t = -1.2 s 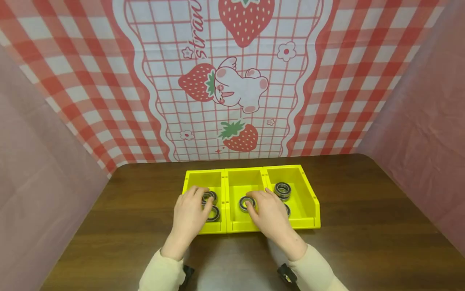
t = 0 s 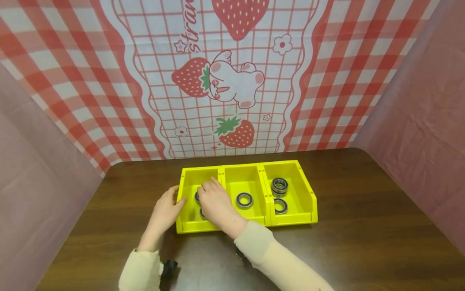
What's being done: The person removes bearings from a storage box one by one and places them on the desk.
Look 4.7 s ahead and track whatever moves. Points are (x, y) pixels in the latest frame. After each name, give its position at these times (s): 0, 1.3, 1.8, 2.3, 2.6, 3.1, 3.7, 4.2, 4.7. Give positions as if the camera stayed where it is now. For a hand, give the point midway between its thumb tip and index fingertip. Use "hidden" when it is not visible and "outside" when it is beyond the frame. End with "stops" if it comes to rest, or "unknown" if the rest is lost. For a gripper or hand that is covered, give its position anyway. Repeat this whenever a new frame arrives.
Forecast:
black and silver ball bearing: (202, 195) (203, 193) (204, 194) (204, 195) (202, 198) (202, 199) (201, 193) (199, 195) (198, 208)
right hand: (207, 195) (199, 199) (203, 201) (204, 200) (202, 198) (201, 200) (202, 195) (197, 197) (197, 207)

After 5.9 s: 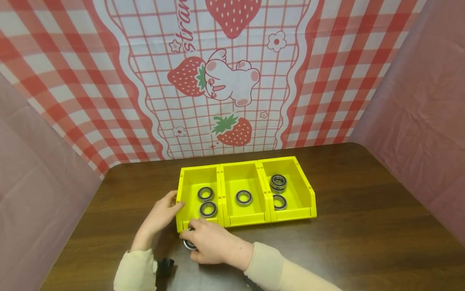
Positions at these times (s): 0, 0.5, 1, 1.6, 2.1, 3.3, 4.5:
black and silver ball bearing: (193, 239) (190, 245) (190, 249) stops
right hand: (191, 243) (189, 251) (188, 254) (192, 257) (191, 257) (190, 258) (190, 249)

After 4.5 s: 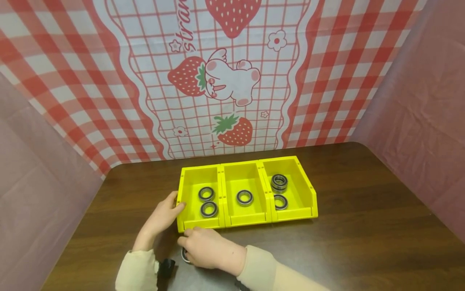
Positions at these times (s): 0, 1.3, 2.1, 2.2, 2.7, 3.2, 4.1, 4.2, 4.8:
right hand: (190, 249) (199, 211) (201, 208) (201, 208) (203, 209) (207, 205) (208, 206) (208, 206) (202, 210)

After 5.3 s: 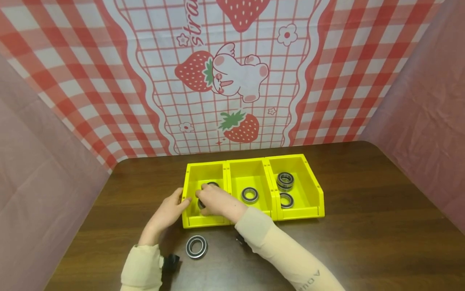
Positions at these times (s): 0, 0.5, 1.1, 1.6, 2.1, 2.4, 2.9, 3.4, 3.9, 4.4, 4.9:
black and silver ball bearing: (206, 203) (205, 203) (205, 202) (205, 207) (205, 210) (205, 217) (207, 227) (214, 237) (217, 243) stops
right hand: (205, 204) (205, 204) (203, 201) (204, 206) (202, 208) (202, 214) (204, 226) (211, 239) (214, 247) stops

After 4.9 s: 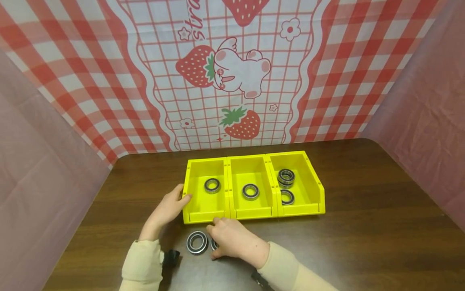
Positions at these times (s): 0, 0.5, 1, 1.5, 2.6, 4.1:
right hand: (217, 246) (217, 246) (216, 246) (217, 246) (216, 246) (208, 217)

